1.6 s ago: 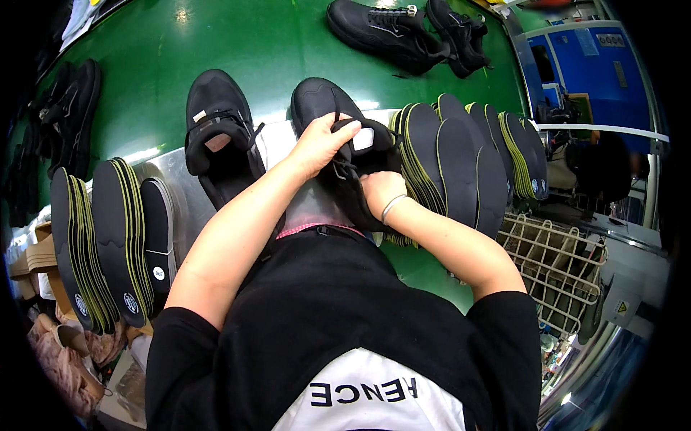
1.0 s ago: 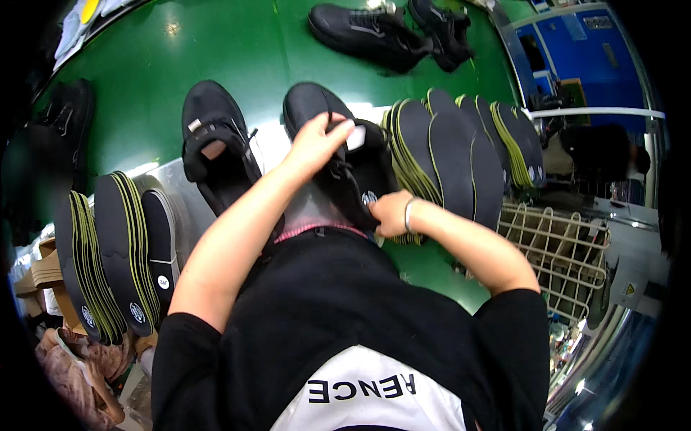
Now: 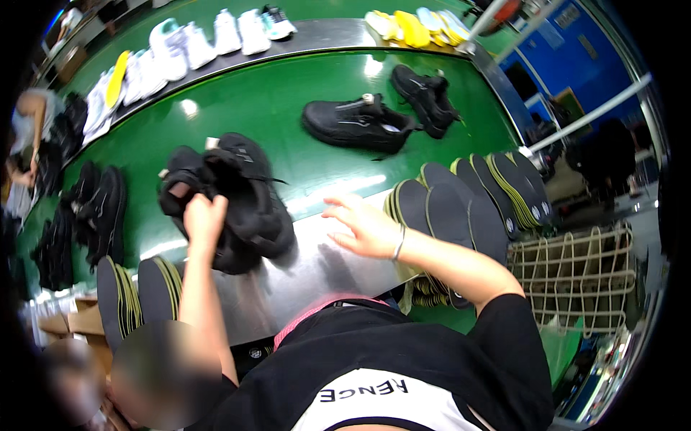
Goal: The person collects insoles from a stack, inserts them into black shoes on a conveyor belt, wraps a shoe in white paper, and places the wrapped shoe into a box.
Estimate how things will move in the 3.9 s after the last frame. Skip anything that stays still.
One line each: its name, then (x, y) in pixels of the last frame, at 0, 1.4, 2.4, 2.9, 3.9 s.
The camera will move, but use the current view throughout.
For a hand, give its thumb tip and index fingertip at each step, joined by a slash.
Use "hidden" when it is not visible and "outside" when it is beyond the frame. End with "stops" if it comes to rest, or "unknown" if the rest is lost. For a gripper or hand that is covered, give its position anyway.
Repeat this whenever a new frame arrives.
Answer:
black sneaker: (250, 194) (210, 181) stops
black sneaker: (194, 199) (166, 204) stops
black sneaker: (358, 124) (380, 98) (298, 241) (292, 246) (291, 251)
black sneaker: (424, 99) (418, 113) (351, 219) (352, 240) (352, 240)
left hand: (219, 199)/(208, 208) (300, 266)/(293, 248) (266, 248)/(263, 232) (294, 230)/(290, 214) (290, 209)/(291, 205)
right hand: (334, 238)/(326, 216) (383, 121)/(396, 115) (322, 260)/(332, 228) (335, 198)/(327, 210) (299, 223)/(302, 222)

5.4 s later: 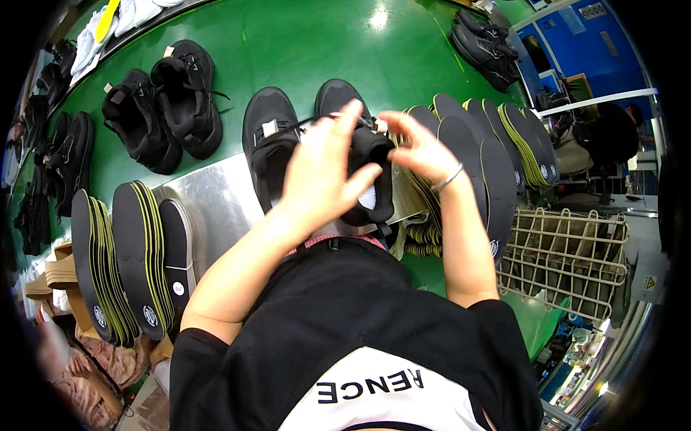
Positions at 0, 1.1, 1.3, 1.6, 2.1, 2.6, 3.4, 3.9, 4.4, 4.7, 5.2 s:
black sneaker: (358, 151) (352, 160) (352, 159) (354, 160) (346, 151) (348, 156) (344, 161) stops
black insole with yellow underside: (462, 156) (462, 156) (462, 156) (462, 156) (462, 156) (462, 156) (462, 156) (449, 185) (509, 284) (477, 307) (465, 281)
black insole with yellow underside: (498, 194) (498, 194) (498, 194) (498, 194) (498, 194) (498, 194) (498, 194) (497, 202) (487, 324) (470, 338) (463, 301)
left hand: (364, 160)/(348, 104) (353, 125)/(345, 113) (352, 126)/(345, 113) (352, 127)/(347, 113) (339, 122)/(338, 113) (338, 121)/(339, 114) (398, 157)/(398, 123) (448, 225)/(444, 225) (449, 291)/(448, 283) (426, 323)/(426, 316) (451, 309)/(443, 303)
right hand: (392, 148)/(384, 117) (374, 129)/(368, 129) (374, 129)/(369, 130) (369, 134)/(370, 129) (355, 173)/(358, 170) (416, 86)/(395, 105) (485, 227)/(509, 210) (488, 233)/(510, 214) (507, 313)/(505, 292) (478, 337)/(475, 323) (456, 309)/(455, 301)

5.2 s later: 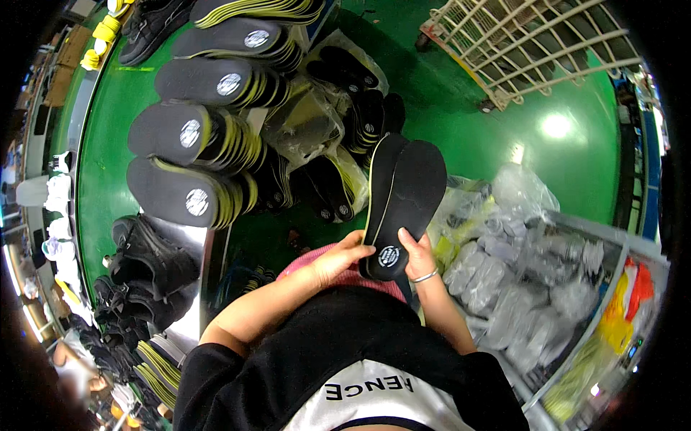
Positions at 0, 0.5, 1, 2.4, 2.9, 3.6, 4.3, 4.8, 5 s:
black insole with yellow underside: (383, 183) (310, 139) (290, 109) hidden hidden hidden hidden hidden hidden
black insole with yellow underside: (410, 205) (328, 145) (307, 116) hidden hidden hidden hidden hidden hidden
left hand: (375, 249)/(376, 236) (325, 157)/(315, 160) (316, 177)/(309, 179) unknown
right hand: (400, 231)/(401, 214) (391, 248)/(393, 240) (386, 263)/(387, 257) unknown

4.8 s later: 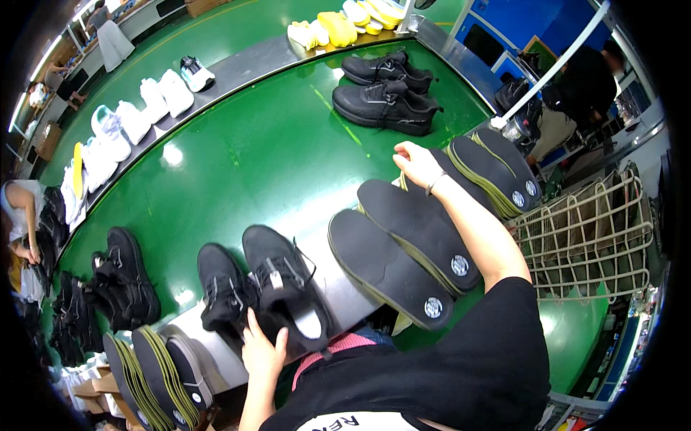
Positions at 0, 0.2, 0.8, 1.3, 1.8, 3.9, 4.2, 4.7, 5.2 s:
black sneaker: (226, 296) (226, 296) (228, 301) (227, 303) (226, 302) (248, 356) hidden hidden hidden
black sneaker: (285, 286) (285, 286) (282, 283) (280, 286) (279, 288) (291, 349) hidden hidden hidden
black sneaker: (384, 109) (384, 109) (367, 112) (367, 120) (368, 123) hidden hidden hidden hidden
left hand: (283, 334)/(244, 312) (287, 337)/(252, 317) (288, 343)/(257, 328) (288, 344)/(259, 334) (289, 346)/(261, 338) (306, 392)/(295, 391) (371, 424)/(371, 421) (385, 419)/(393, 410) (381, 427)/(380, 423)
right hand: (396, 156)/(398, 147) (418, 133)/(424, 119) (375, 128)/(387, 127) (363, 94)/(372, 94) (358, 90)/(370, 96) (215, 342)/(197, 344) (338, 414)/(330, 409) (353, 401)/(348, 400) (359, 386)/(353, 383)

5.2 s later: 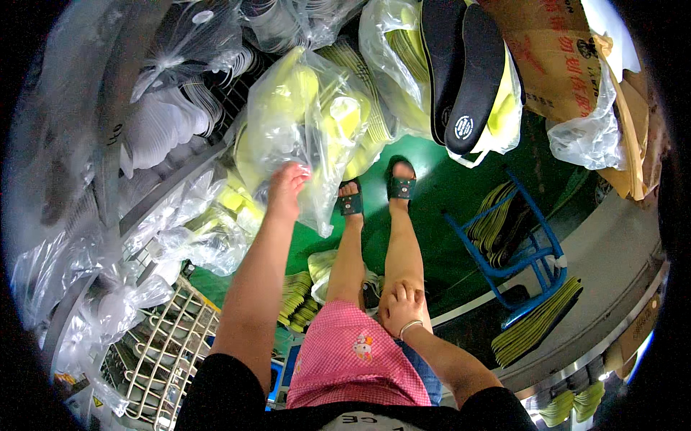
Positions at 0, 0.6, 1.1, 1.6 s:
clear plastic bag of insoles: (297, 129) (266, 148) stops
yellow insole: (265, 135) (265, 135) (267, 137) (252, 168)
left hand: (291, 164)/(297, 166) (228, 190)/(215, 180) (267, 150)/(254, 151) (238, 158)/(243, 147)
right hand: (384, 311)/(390, 295) (383, 309)/(389, 295) (381, 311)/(389, 295) (318, 197)/(346, 170)

